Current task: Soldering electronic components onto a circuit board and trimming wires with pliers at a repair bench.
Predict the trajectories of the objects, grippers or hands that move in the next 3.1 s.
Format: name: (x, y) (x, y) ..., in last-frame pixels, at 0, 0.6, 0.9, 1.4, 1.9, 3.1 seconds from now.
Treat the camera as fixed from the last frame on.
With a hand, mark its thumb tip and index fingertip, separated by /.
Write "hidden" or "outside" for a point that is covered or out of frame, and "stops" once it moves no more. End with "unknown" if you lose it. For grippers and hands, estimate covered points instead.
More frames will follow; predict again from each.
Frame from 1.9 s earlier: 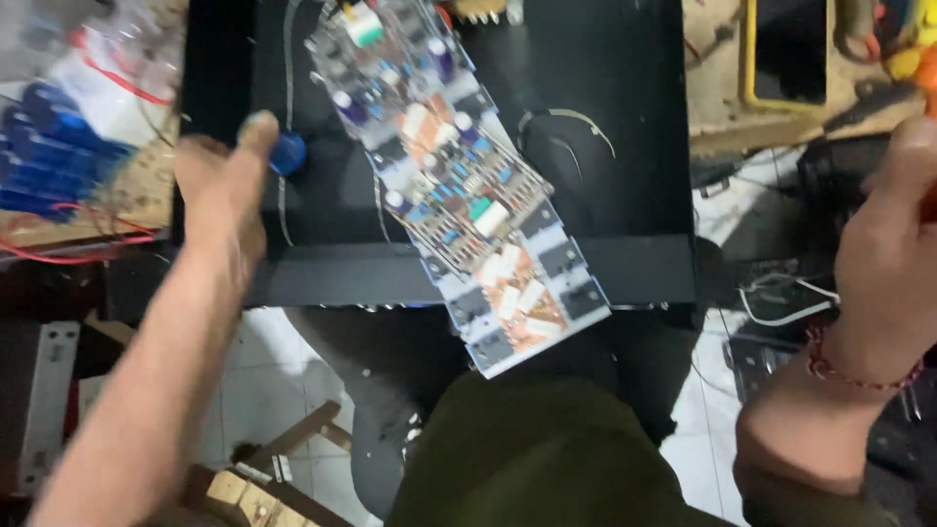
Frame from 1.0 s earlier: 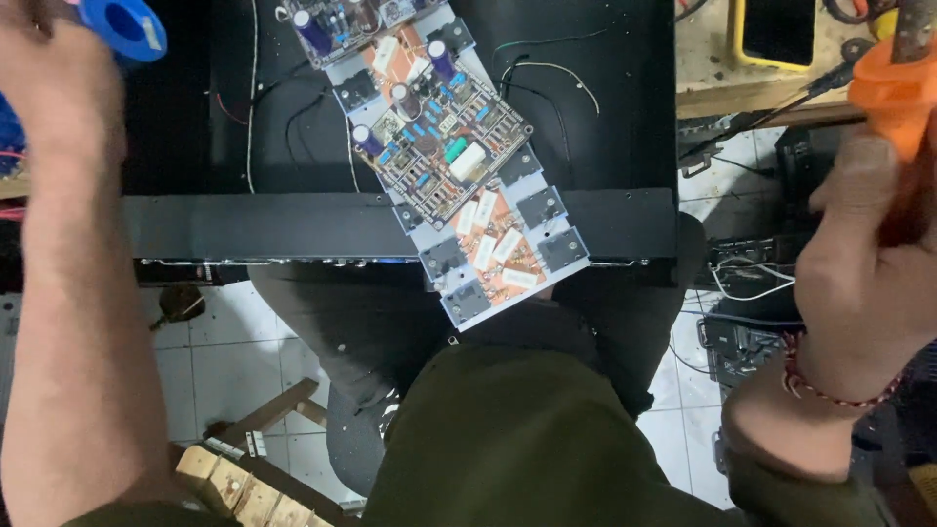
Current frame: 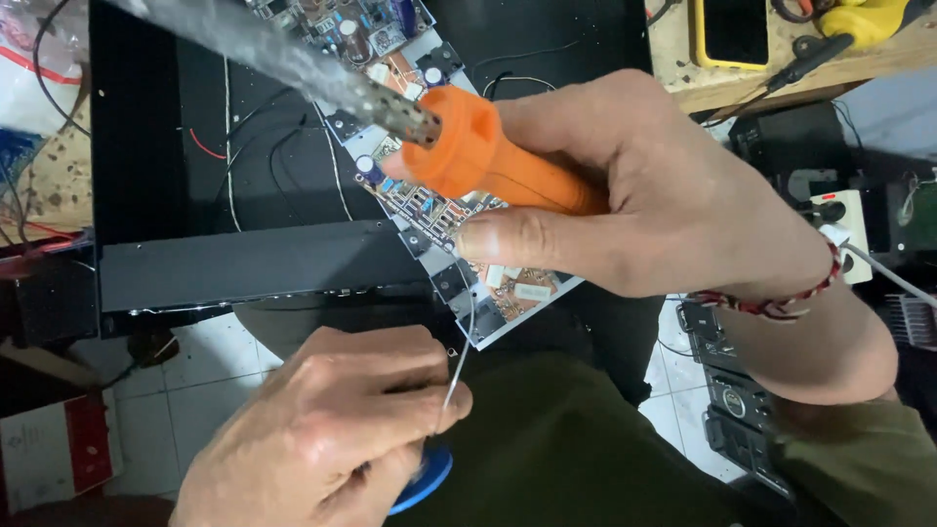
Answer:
orange-handled soldering iron: (447, 139) outside (355, 72) outside (449, 208) (715, 391)
blue solder spool: (419, 477) (419, 434) (338, 414) (220, 217) (359, 193) (359, 193)
silver solder wire strand: (461, 359) (471, 331) (375, 292) (405, 135) hidden (367, 279)
left hand: (436, 385)/(444, 418) (394, 366)/(400, 389) (351, 303)/(330, 359) (156, 169)/(192, 158) (402, 266)/(405, 266) (468, 316)/(470, 326)
right hand: (467, 243)/(463, 202) (447, 230)/(396, 211) (435, 187)/(410, 170) (572, 104)/(588, 103) (478, 259)/(520, 269) (758, 418)/(756, 372)

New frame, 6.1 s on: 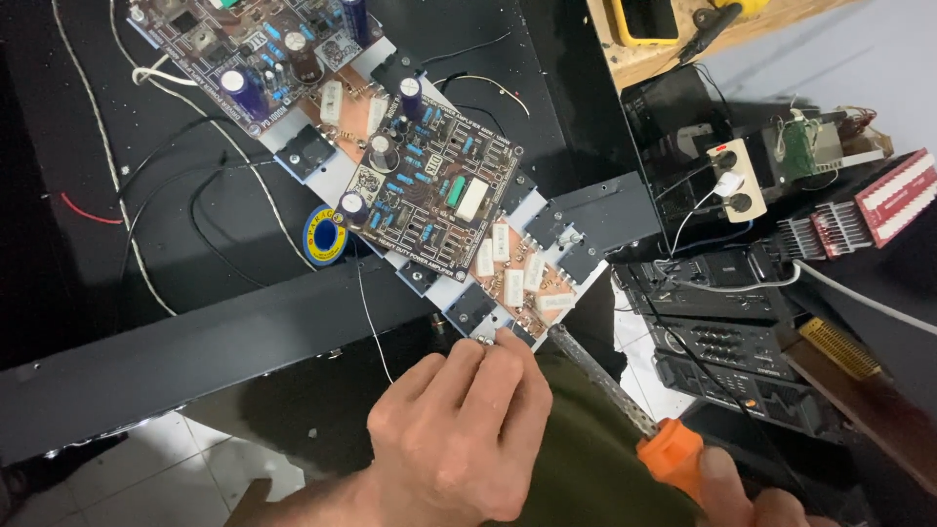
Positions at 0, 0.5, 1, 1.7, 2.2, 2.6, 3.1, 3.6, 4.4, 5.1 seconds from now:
orange-handled soldering iron: (669, 451) (668, 453) (668, 454) (721, 395) (704, 368) (707, 372) (717, 367) (717, 364) (735, 370) (710, 377)
silver solder wire strand: (376, 344) (391, 346) (408, 358) (465, 367) (463, 359) (453, 361) (461, 356) (464, 355) (465, 349) (454, 365)
left hand: (506, 331)/(501, 376) (513, 336)/(513, 360) (518, 356)/(529, 363) (548, 387)/(571, 384) (546, 378)/(574, 396) (553, 381)/(571, 384) (576, 380)/(577, 368) (583, 371)/(580, 363) (561, 352)/(569, 373) (538, 390)/(549, 383)

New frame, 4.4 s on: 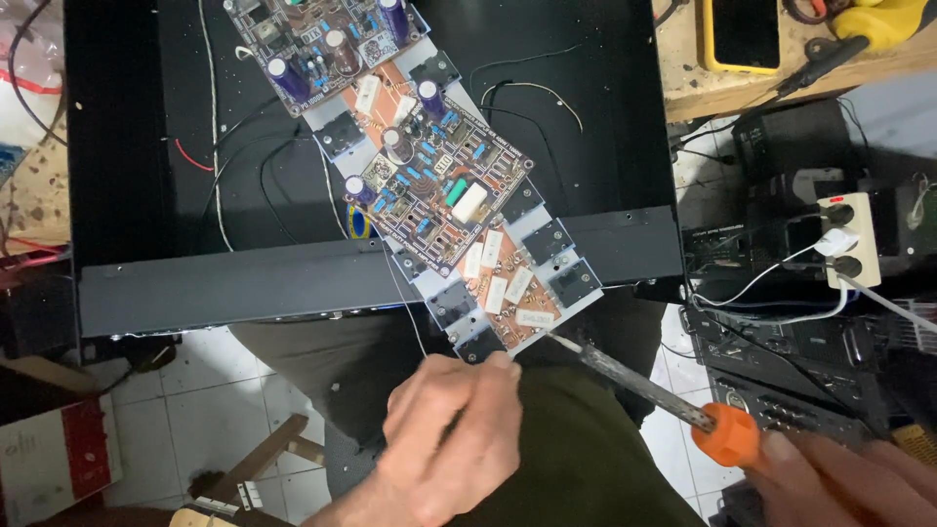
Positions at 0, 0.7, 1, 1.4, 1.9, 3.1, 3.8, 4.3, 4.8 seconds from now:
orange-handled soldering iron: (725, 433) (693, 432) (686, 428) (684, 425) (688, 430) (695, 403) (700, 383) (691, 379) (689, 378)
silver solder wire strand: (414, 328) (409, 341) (405, 340) (405, 337) (408, 337) (387, 325) (357, 313) stops
left hand: (510, 356)/(502, 375) (489, 388)/(485, 381) (491, 383)/(485, 377) (494, 383)/(488, 373) (482, 389)/(497, 391) (441, 387)/(412, 398) (420, 363)/(372, 352) (433, 367)/(388, 344) (432, 372)/(390, 352)
right hand: (760, 475)/(767, 432) (732, 473)/(730, 425) (723, 471)/(722, 421) (728, 485)/(718, 423) (735, 482)/(722, 422) (720, 439)/(723, 387) (732, 422)/(725, 360) (719, 421)/(712, 360) (715, 413)/(714, 358)

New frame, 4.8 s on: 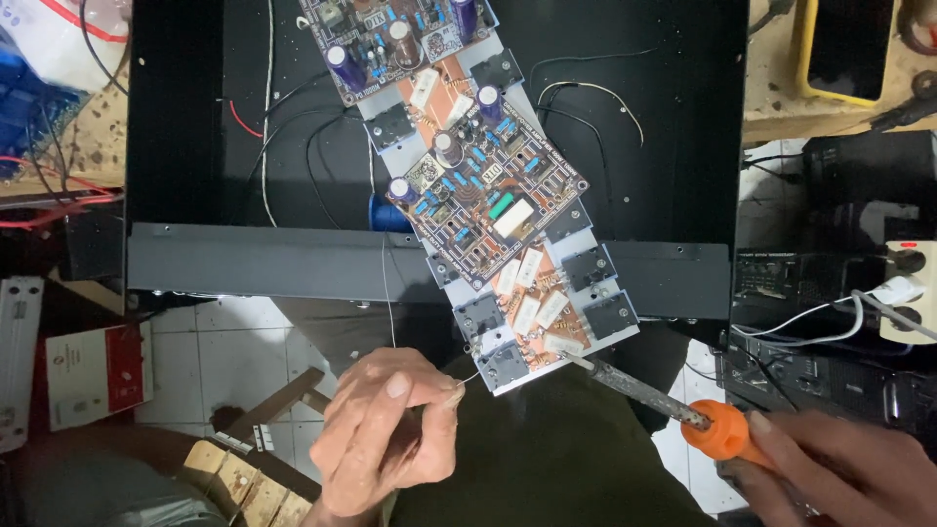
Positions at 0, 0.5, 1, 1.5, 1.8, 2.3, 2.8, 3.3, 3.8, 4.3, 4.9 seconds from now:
orange-handled soldering iron: (714, 429) (716, 432) (712, 425) (712, 417) (710, 411) (705, 409) (683, 401) (689, 407) (689, 410) (691, 417) (701, 426)
silver solder wire strand: (391, 319) (394, 325) (396, 325) (398, 316) (394, 312) (380, 309) (374, 301) (394, 311) (402, 314) (418, 315) (431, 328)
left hand: (451, 386)/(414, 369) (457, 389)/(425, 365) (463, 381)/(437, 360) (463, 372)/(435, 355) (463, 376)/(434, 354) (446, 362)/(416, 348) (436, 357)/(407, 345) (455, 368)/(429, 356) (465, 383)/(438, 365) (476, 387)/(451, 364) (482, 397)/(461, 378)
right hand: (735, 469)/(746, 415) (742, 467)/(751, 417) (743, 462)/(749, 415) (738, 454)/(747, 407) (736, 452)/(742, 398) (726, 442)/(739, 395) (713, 432)/(724, 389) (705, 436)/(727, 420) (716, 447)/(739, 407) (720, 458)/(741, 415) (736, 459)/(759, 427)

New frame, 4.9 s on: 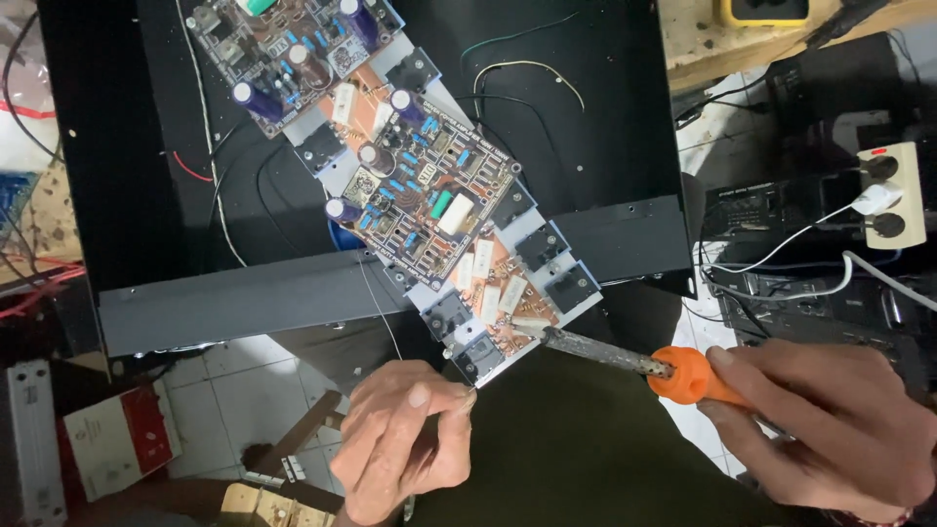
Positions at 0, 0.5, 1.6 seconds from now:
left hand: (458, 392)/(426, 379) (460, 396)/(430, 389) (459, 393)/(430, 403)
right hand: (716, 399)/(728, 365) (723, 386)/(718, 412) (680, 397)/(693, 367)

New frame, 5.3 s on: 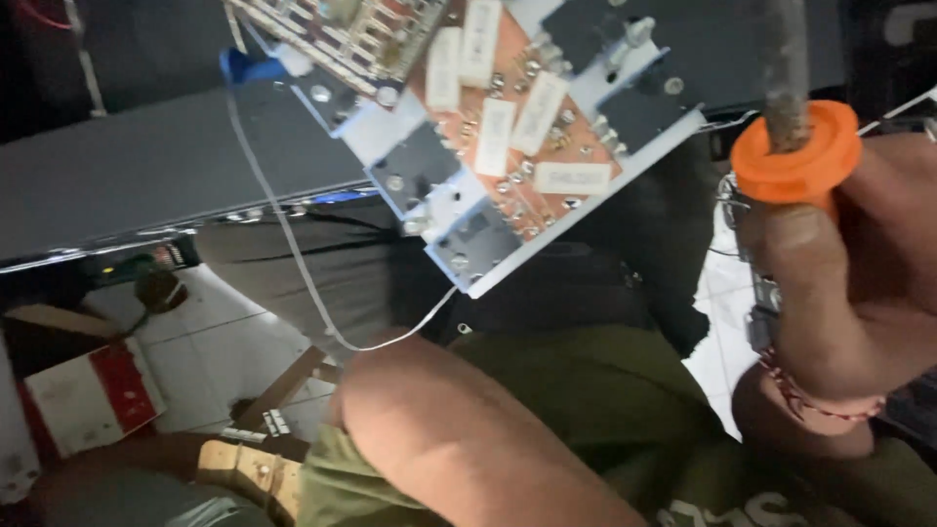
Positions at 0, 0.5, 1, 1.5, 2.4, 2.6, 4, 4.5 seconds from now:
orange-handled soldering iron: (795, 151) (755, 165) (787, 189) (797, 202) (788, 215) (772, 215) (865, 159) (905, 168)
silver solder wire strand: (319, 300) (319, 300) (319, 300) (289, 256) (266, 231) (270, 229) (290, 253) (290, 253)
right hand: (788, 198)/(762, 242) (758, 205)/(789, 142) (800, 231)/(851, 177) (813, 242)/(859, 179) (791, 271)/(857, 195) (789, 270)/(857, 197) (877, 218)/outside (922, 204)/outside

